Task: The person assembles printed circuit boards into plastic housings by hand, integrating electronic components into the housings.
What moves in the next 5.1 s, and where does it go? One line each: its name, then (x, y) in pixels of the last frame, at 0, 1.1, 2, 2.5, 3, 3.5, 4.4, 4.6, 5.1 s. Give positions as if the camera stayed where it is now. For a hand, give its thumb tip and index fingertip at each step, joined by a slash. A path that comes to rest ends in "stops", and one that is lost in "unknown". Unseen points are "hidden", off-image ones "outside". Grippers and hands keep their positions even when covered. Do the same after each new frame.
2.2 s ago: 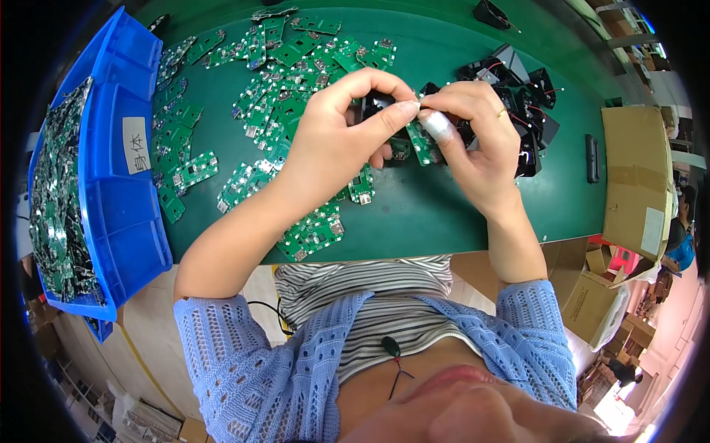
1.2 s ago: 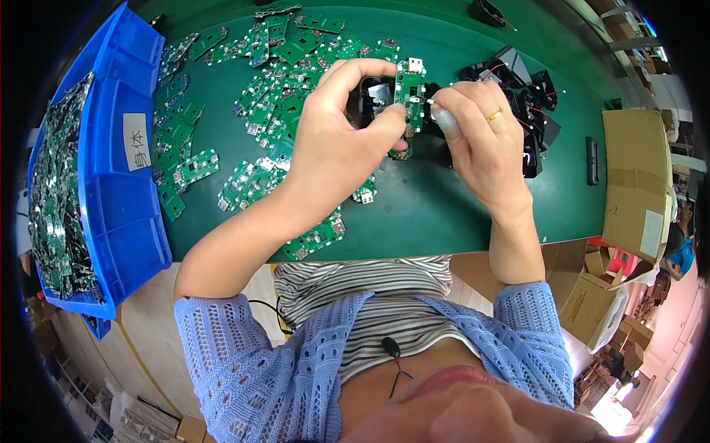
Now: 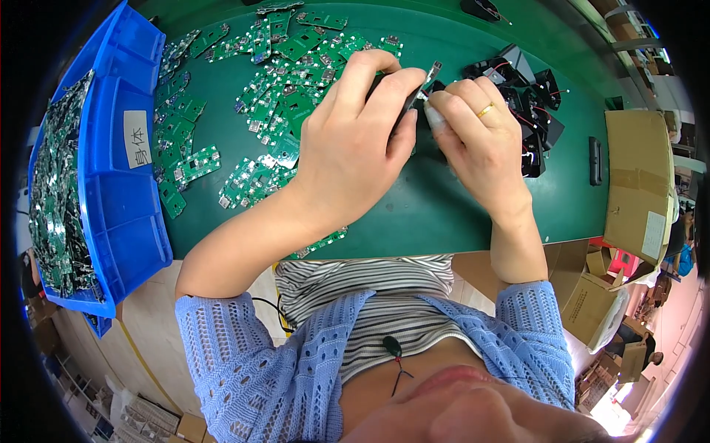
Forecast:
green circuit board: (423, 89) (417, 88) (420, 87) (414, 87) (424, 93) (424, 92) (422, 87) (415, 96) (412, 115)
black plastic housing with wire: (388, 102) (388, 105) (389, 107) (385, 106) (395, 121) (387, 101) (400, 101) (407, 96) (412, 95)
left hand: (406, 113)/(419, 76) (402, 109)/(406, 72) (401, 110)/(416, 75) (406, 110)/(404, 74) (408, 120)/(421, 85) (414, 107)/(408, 82) (397, 108)/(418, 64) (384, 102)/(408, 68) (387, 107)/(400, 72)
right hand: (437, 113)/(443, 109) (441, 116)/(439, 102) (439, 117)/(436, 104) (435, 117)/(436, 106) (438, 119)/(436, 105) (432, 94)/(425, 70) (439, 98)/(437, 82) (437, 103)/(444, 98) (431, 109)/(439, 89)

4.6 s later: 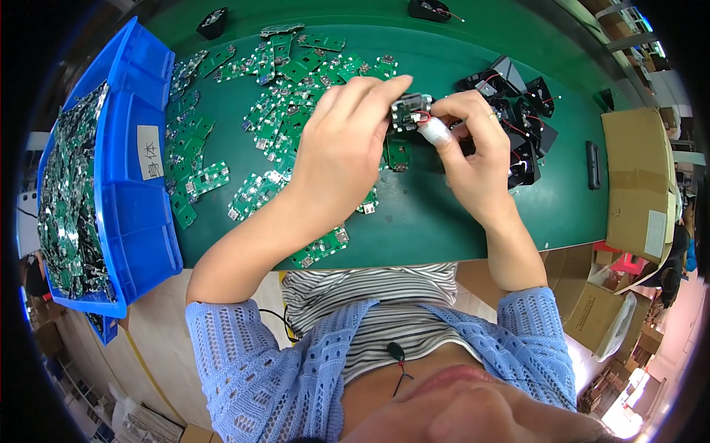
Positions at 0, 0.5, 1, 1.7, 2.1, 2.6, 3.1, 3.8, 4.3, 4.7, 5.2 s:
green circuit board: (409, 113) (408, 131) (396, 110) (398, 111) (393, 134) (384, 140) (400, 138) (411, 120) (400, 111) (339, 13) hidden
black plastic housing with wire: (402, 113) (406, 112) (400, 100) (393, 100) (387, 106) (377, 108) (409, 114) (409, 121) (401, 114) (340, 14) (304, 5)
black plastic housing with wire: (428, 9) (428, 9) (428, 9) (428, 9) (428, 9) (428, 9) (428, 9) (428, 9) (428, 9) (428, 9) (382, 3)
left hand: (381, 120)/(402, 87) (384, 124)/(395, 91) (389, 124)/(386, 95) (382, 88)/(376, 85) (384, 93)/(377, 89) (389, 108)/(388, 89) (395, 106)/(410, 97) (409, 117)/(408, 90) (401, 106)/(397, 85) outside outside
right hand: (430, 118)/(436, 113) (424, 125)/(432, 106) (413, 131)/(419, 101) (405, 139)/(425, 99) (408, 146)/(409, 117) (404, 153)/(403, 128) (414, 150)/(411, 136) (430, 144)/(426, 119) (418, 126)/(429, 90) (448, 70)/(447, 44) (390, 16)/outside

